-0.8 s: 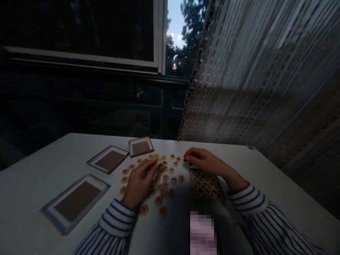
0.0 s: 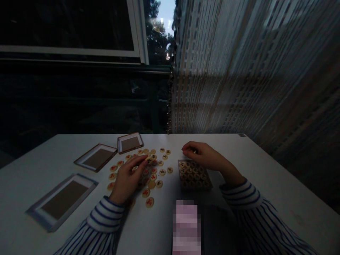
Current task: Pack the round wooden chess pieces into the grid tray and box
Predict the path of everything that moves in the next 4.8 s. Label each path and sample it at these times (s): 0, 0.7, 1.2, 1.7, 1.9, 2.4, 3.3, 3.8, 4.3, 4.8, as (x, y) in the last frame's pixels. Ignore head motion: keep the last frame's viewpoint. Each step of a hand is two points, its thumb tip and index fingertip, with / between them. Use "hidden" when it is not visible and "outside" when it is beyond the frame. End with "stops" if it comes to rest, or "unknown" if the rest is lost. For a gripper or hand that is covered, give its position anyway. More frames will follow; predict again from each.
round wooden chess piece with black character: (149, 159) (180, 160) (183, 164) (182, 165) (181, 165) (182, 166) (197, 157) (200, 160) (199, 162) hidden
left hand: (147, 162)/(148, 157) (178, 160)/(177, 155) (182, 167)/(181, 165) (183, 168)/(180, 164) (182, 167)/(180, 164) (180, 166)/(180, 163) (181, 173)/(181, 168) (182, 176)/(183, 170) stops
right hand: (185, 152)/(182, 152) (192, 150)/(189, 149) (188, 164)/(185, 163) (185, 164)/(182, 165) (187, 164)/(182, 164) (184, 169)/(180, 165) (199, 160)/(196, 156) (202, 161)/(200, 161) stops

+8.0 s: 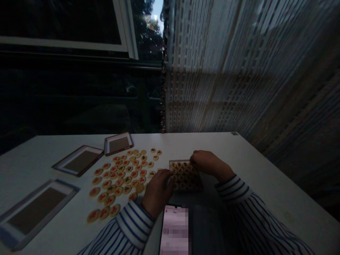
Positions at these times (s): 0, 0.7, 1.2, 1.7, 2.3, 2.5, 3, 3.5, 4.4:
left hand: (172, 180)/(175, 174) (173, 179)/(176, 175) (173, 182)/(175, 173) (174, 192)/(176, 172) (171, 191)/(175, 173) stops
right hand: (195, 162)/(194, 163) (195, 161)/(195, 162) (197, 164)/(192, 157) (203, 190)/(195, 169) (202, 187)/(195, 171) (202, 184)/(196, 172) (197, 177)/(196, 175) (195, 177)/(196, 175) (195, 177)/(196, 176)

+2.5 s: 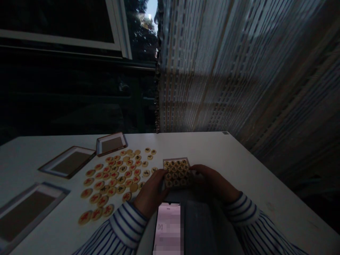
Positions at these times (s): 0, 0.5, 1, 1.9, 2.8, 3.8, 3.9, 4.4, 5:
left hand: (166, 188)/(169, 171) (165, 189)/(169, 171) (165, 188)/(169, 172) (165, 189)/(169, 171) (166, 188)/(169, 172) (165, 189)/(169, 172) (166, 189)/(170, 172) (166, 188)/(170, 171) (140, 164)/(137, 155)
right hand: (195, 180)/(190, 169) (191, 174)/(189, 172) (189, 174)/(189, 173) (188, 174)/(189, 173) (187, 168)/(188, 167) (194, 179)/(191, 169) (194, 183)/(190, 169) (194, 184)/(188, 169) (193, 171)/(191, 167)

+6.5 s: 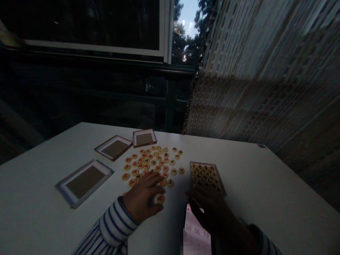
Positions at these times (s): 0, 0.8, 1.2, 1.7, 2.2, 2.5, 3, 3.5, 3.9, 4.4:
round wooden chess piece with red character: (160, 200) (162, 194) (166, 187) (180, 177) (196, 170) (198, 180) (200, 185) (202, 184) stops
left hand: (159, 207)/(166, 192) (162, 197)/(168, 189) (165, 191)/(169, 182) (179, 181)/(182, 173) (195, 176)/(196, 167) (195, 184)/(198, 178) (199, 189)/(202, 181) (200, 188)/(201, 181) (201, 184)/(201, 179) (202, 186)/(200, 180)
right hand: (193, 200)/(185, 196) (192, 200)/(187, 199) (195, 198)/(189, 197) (206, 187)/(202, 189) (212, 183)/(207, 183) (212, 184)/(207, 181) (207, 187)/(201, 185) stops

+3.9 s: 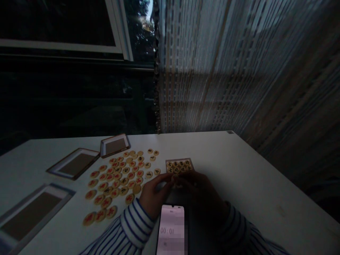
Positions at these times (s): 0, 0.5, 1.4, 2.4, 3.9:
round wooden chess piece with red character: (174, 180) (174, 179) (175, 180) (194, 172) (194, 178)
right hand: (179, 180)/(175, 179) (178, 181)/(174, 180) (177, 185)/(174, 182) (196, 174)/(195, 172) (196, 181)/(194, 180)

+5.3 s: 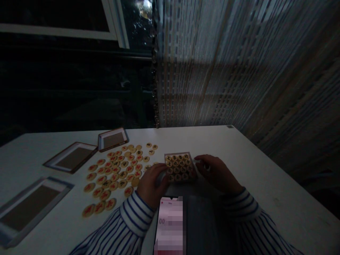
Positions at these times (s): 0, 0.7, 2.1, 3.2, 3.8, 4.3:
round wooden chess piece with red character: (129, 191) hidden (127, 191) (130, 184) (138, 178) (153, 164)
left hand: (167, 176)/(168, 167) (138, 160)/(136, 156) (129, 192)/(132, 183) (131, 187)/(135, 178) (136, 181)/(140, 172) (153, 168)/(155, 158)
right hand: (198, 166)/(195, 161) (196, 163)/(192, 160) (170, 183)/(165, 180) (172, 180)/(169, 180) (185, 170)/(181, 170) (187, 168)/(182, 168)

